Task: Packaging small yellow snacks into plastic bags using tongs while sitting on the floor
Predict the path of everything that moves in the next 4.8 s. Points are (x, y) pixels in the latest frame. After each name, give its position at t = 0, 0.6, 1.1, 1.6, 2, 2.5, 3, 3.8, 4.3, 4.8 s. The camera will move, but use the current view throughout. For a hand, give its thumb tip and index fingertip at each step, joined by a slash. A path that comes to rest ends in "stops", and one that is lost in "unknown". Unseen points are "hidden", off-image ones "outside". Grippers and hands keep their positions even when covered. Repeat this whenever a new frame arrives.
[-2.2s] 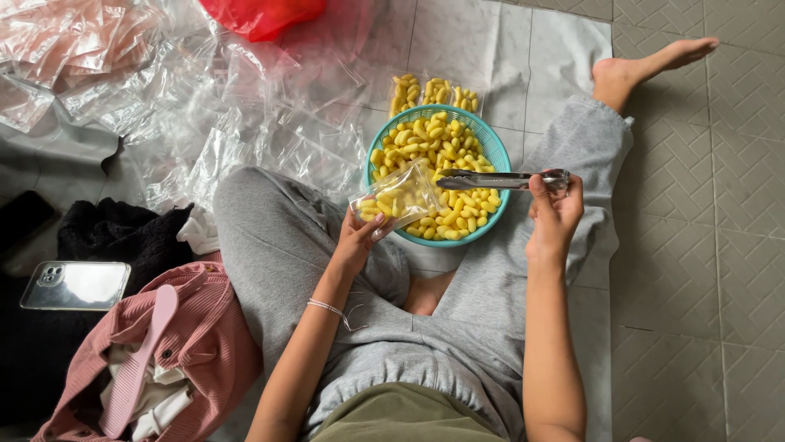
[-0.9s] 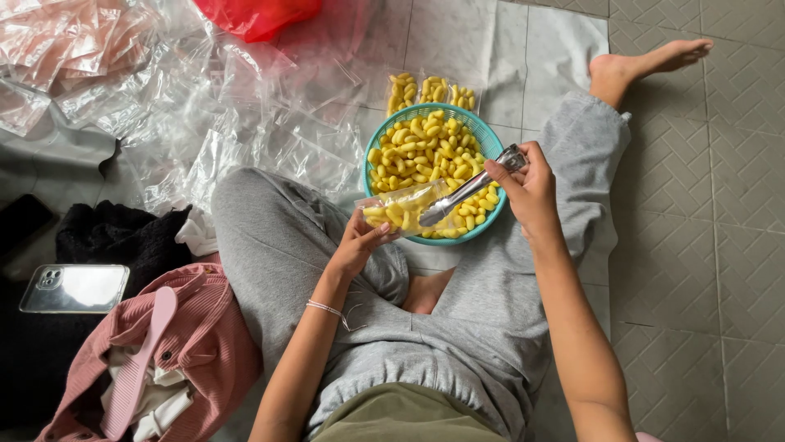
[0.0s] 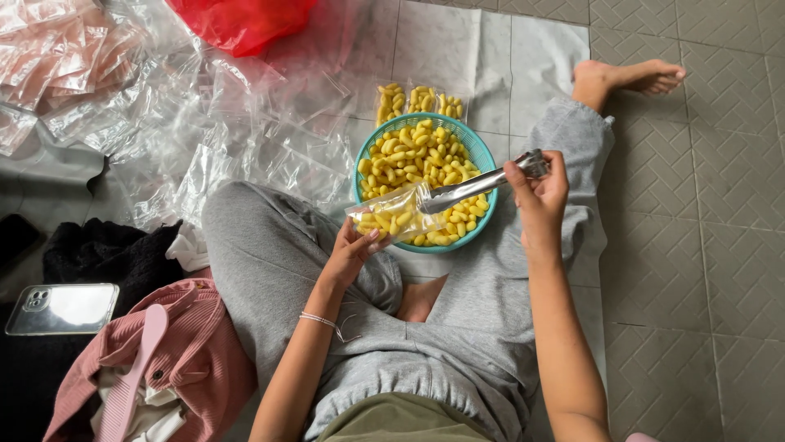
metal tongs: (485, 183) (478, 197) (471, 207) (474, 219) (489, 220) (482, 221) (479, 221) (482, 223) (475, 218) (476, 209)
small clear bag of yellow snacks: (392, 214) (378, 208) (375, 208) (376, 207) (376, 208) (378, 208) (377, 209) (364, 210) (367, 209) (375, 216)
left hand: (376, 230)/(370, 209) (360, 220)/(354, 206) (358, 218)/(351, 209) (358, 218)/(352, 209) (359, 218)/(353, 209) (359, 216)/(353, 208) (359, 215)/(353, 207) (341, 212)/(343, 211) (343, 213)/(346, 213) (354, 212)/(352, 209)
right hand: (509, 163)/(529, 162) (481, 191)/(505, 183) (451, 210)/(471, 197) (458, 221)/(476, 214) (487, 217)/(498, 215) (482, 218)/(493, 216) (472, 218)/(490, 212) (471, 221)/(487, 218) (460, 218)/(478, 214) (489, 214)/(492, 205)

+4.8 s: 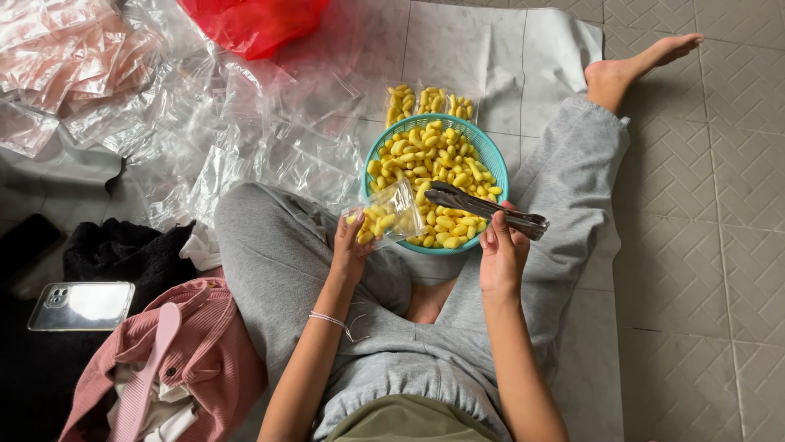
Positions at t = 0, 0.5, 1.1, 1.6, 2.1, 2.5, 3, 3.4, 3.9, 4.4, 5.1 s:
metal tongs: (486, 209) (468, 224) (470, 227) (476, 232) (504, 214) (482, 190) (492, 192) (483, 197) (487, 199) (479, 196) (467, 205)
right hand: (499, 214)/(502, 205) (470, 217)/(477, 209) (476, 228)/(482, 218) (483, 234)/(492, 221) (508, 219)/(523, 209) (460, 197)/(481, 178) (499, 195)/(507, 184) (496, 195)/(492, 189) (494, 196)/(496, 187) (479, 195)/(487, 176) (464, 212)/(479, 188)

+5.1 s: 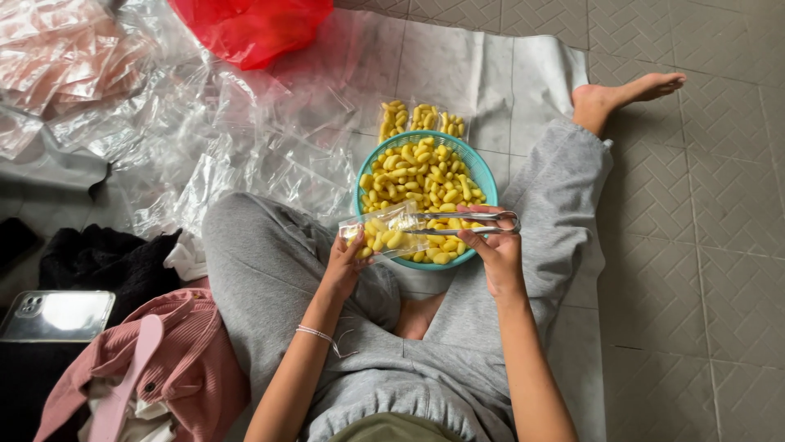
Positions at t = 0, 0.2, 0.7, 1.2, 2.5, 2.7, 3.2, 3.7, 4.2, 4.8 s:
metal tongs: (461, 223) (465, 232) (474, 231) (468, 233) (494, 210) (495, 210) (495, 214) (482, 230) (463, 228) (463, 228)
right hand: (458, 230)/(472, 206) (461, 238)/(477, 216) (470, 240)/(490, 223) (466, 241)/(482, 226) (472, 211)/(493, 200) (471, 214)/(492, 199) (483, 215)/(501, 206) (504, 235)/(536, 236) (557, 215)/(599, 209) (680, 152)/(725, 160)

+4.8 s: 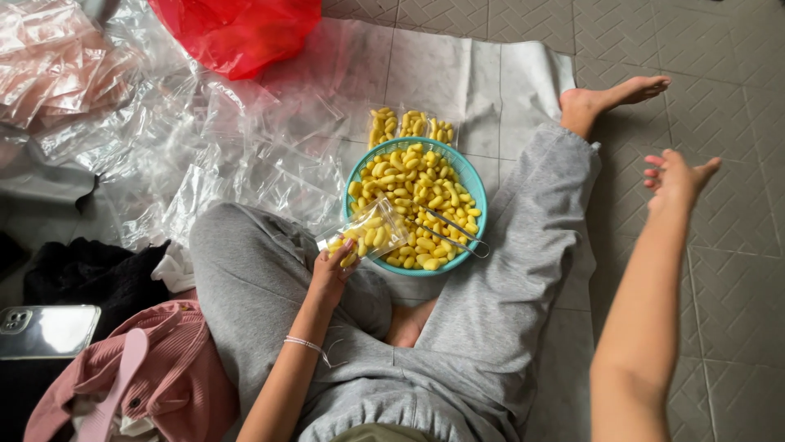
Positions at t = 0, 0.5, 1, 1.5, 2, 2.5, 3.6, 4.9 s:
metal tongs: (454, 233) (454, 233) (459, 226) (450, 223) (469, 229) (465, 231) (483, 242) (484, 233)
left hand: (351, 243)/(349, 237) (356, 238)/(353, 239) (358, 238)/(354, 246) (358, 238)/(354, 248) (358, 237)/(353, 250) (359, 237)/(352, 252) (358, 237)/(352, 253) (353, 236)/(350, 244)
right hand: (669, 154)/(714, 160) (567, 193)/(572, 174) (468, 245)/(484, 229) (460, 240)/(481, 228) (483, 236)/(495, 236) (461, 236)/(486, 227) (491, 247)/(507, 248) (480, 232)/(509, 228)

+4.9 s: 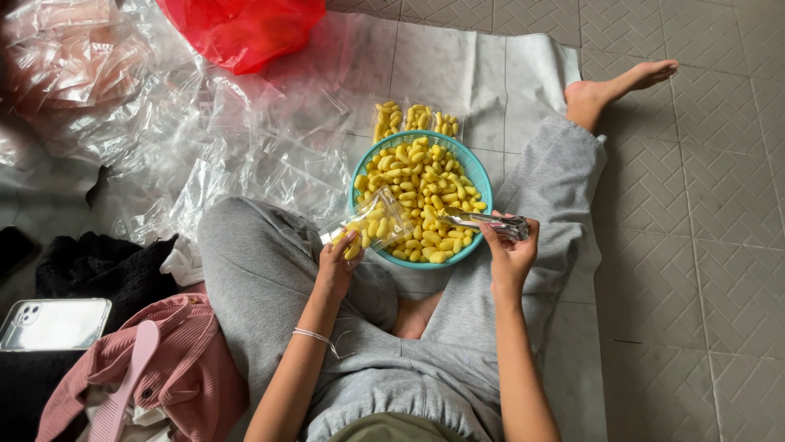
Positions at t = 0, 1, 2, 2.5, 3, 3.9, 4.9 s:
metal tongs: (486, 223) (460, 212) (462, 209) (450, 216) (463, 214) (444, 217) (444, 217)
small clear bag of yellow snacks: (367, 226) (370, 228) (371, 226) (375, 232) (375, 228) (393, 236) (403, 290)
left hand: (355, 228)/(353, 236) (357, 230)/(350, 244) (359, 229)/(354, 243) (364, 235)/(357, 225) (360, 232)/(353, 224) (373, 248)/(367, 234) (405, 266)/(404, 263)
right hand: (482, 222)/(511, 219) (476, 209)/(488, 205) (482, 206)/(490, 206) (466, 207)/(475, 211) (478, 212)/(494, 209) (433, 237)/(440, 215) (414, 274)/(417, 270)

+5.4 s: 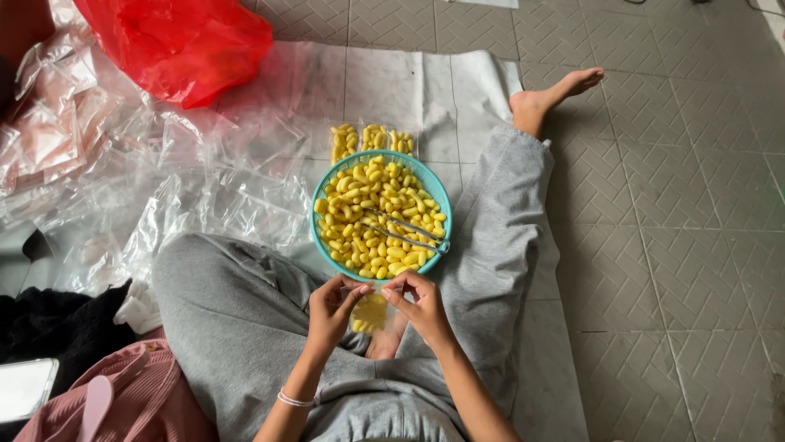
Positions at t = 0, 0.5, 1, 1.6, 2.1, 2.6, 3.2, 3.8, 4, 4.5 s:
small clear bag of yellow snacks: (372, 308) (377, 301) (430, 180) (436, 166) (428, 155) stops
left hand: (373, 286)/(369, 290) (385, 288)/(382, 279) (339, 192)/(342, 180) (302, 203)/(305, 202) (290, 193)/(294, 189) (296, 232)/(268, 195) (273, 218)/(257, 201) (286, 218)/(270, 203) (276, 209)/(264, 207) (375, 331)/(384, 313)
right hand: (381, 291)/(383, 288) (382, 277)/(385, 274) (439, 190)/(457, 175) (438, 172)/(451, 166) (432, 168)/(447, 156) (455, 207)/(460, 196) (458, 220)/(462, 211) (451, 222)/(453, 214) (455, 223)/(457, 216) (393, 270)/(397, 223)

